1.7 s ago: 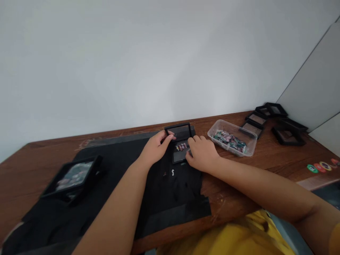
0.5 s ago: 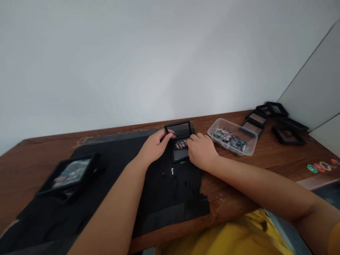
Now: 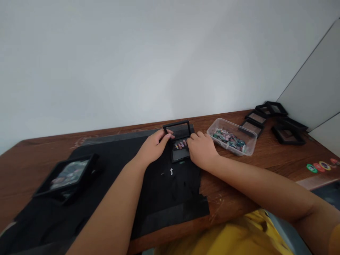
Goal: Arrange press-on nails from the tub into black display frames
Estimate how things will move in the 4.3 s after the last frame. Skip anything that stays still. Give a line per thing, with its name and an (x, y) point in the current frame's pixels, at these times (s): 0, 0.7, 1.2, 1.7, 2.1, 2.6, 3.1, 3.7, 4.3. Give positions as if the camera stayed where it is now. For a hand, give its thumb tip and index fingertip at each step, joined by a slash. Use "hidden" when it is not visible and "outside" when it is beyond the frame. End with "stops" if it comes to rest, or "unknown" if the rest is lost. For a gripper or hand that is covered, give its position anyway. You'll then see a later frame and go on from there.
black hinged display frame: (178, 141) (173, 140) stops
left hand: (170, 133)/(172, 134) (164, 131)/(165, 132) (163, 130)/(164, 133) (164, 131)/(165, 133) (166, 132)/(168, 134) stops
right hand: (191, 146)/(189, 145) (200, 143)/(194, 141) (195, 148)/(194, 146) (192, 143)/(190, 142) (186, 145)/(182, 147) (185, 151)/(186, 152) (190, 145)/(184, 144) (185, 148)/(182, 144) (187, 145)/(183, 146)

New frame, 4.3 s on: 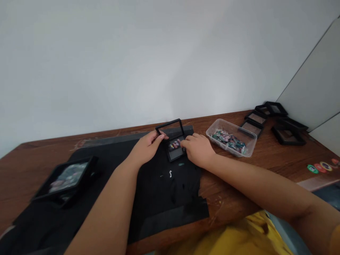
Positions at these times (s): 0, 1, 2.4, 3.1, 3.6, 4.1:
left hand: (165, 133)/(166, 136) (165, 134)/(166, 137) (177, 142)/(171, 135) (179, 146)/(173, 132) (181, 142)/(173, 132) (179, 143)/(173, 132)
right hand: (186, 146)/(182, 148) (184, 148)/(183, 146) (186, 146)/(183, 145) (186, 145)/(182, 144) (188, 143)/(182, 143) (187, 143)/(184, 140)

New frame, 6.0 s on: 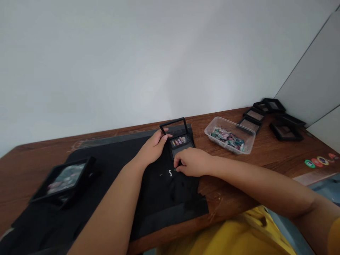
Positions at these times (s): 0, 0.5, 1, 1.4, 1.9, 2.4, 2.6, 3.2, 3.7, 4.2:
green press-on nail: (176, 169) (180, 175) (175, 171) (173, 160) (172, 151) (172, 155) (172, 154) (172, 157) (170, 149) (179, 148)
right hand: (178, 170)/(175, 168) (181, 179)/(180, 176) (176, 173)/(177, 173) (174, 159)/(172, 160) (172, 154)/(172, 148) (171, 157)/(174, 152) (171, 155)/(175, 150) (172, 164)/(173, 152) (168, 151)/(168, 148) (181, 149)/(177, 150)

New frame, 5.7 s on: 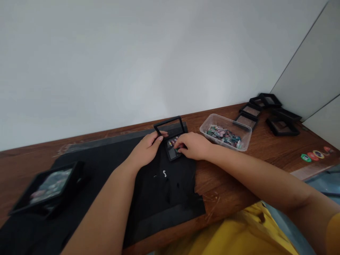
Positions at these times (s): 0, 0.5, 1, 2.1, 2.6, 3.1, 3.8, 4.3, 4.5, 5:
green press-on nail: (176, 149) (174, 149) (173, 149) (169, 149) (169, 149) (169, 149) hidden hidden hidden hidden
green press-on nail: hidden hidden hidden hidden hidden hidden (176, 146) (167, 145) (166, 135) (164, 133)
right hand: (180, 149)/(174, 149) (177, 150)/(172, 149) (177, 150)/(170, 147) (199, 119)/(198, 113) (210, 135)/(206, 129) (210, 131)/(207, 131) (182, 149)/(178, 152) (171, 143)/(164, 143) (162, 137)/(162, 133) (162, 134)/(162, 133)

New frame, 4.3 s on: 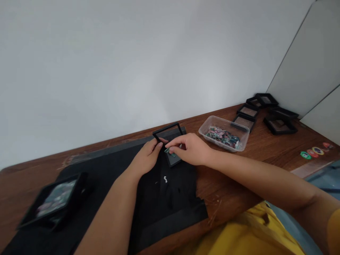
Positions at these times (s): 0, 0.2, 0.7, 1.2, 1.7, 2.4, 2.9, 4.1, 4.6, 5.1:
green press-on nail: (167, 150) (165, 141) (163, 139) (163, 139) (164, 157) (166, 154) (167, 155) (178, 153) (177, 155) (176, 156)
right hand: (170, 148)/(163, 149) (161, 143)/(161, 140) (160, 141)/(161, 140) (160, 142)/(157, 139) (167, 155)/(164, 159) (170, 153)/(170, 157) (170, 154)/(169, 156) (180, 152)/(178, 154) (179, 155)/(177, 156) (179, 157)/(178, 157)

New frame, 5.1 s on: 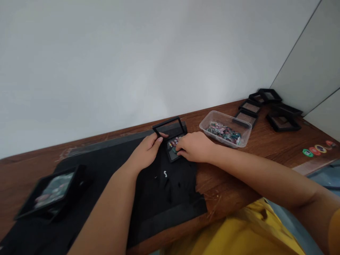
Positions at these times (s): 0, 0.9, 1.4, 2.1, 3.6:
green press-on nail: hidden hidden hidden (209, 128) (174, 150)
right hand: (179, 152)/(178, 152) (174, 148)/(177, 147) (214, 133)/(213, 126) (215, 127)/(214, 124) (178, 150)/(182, 153)

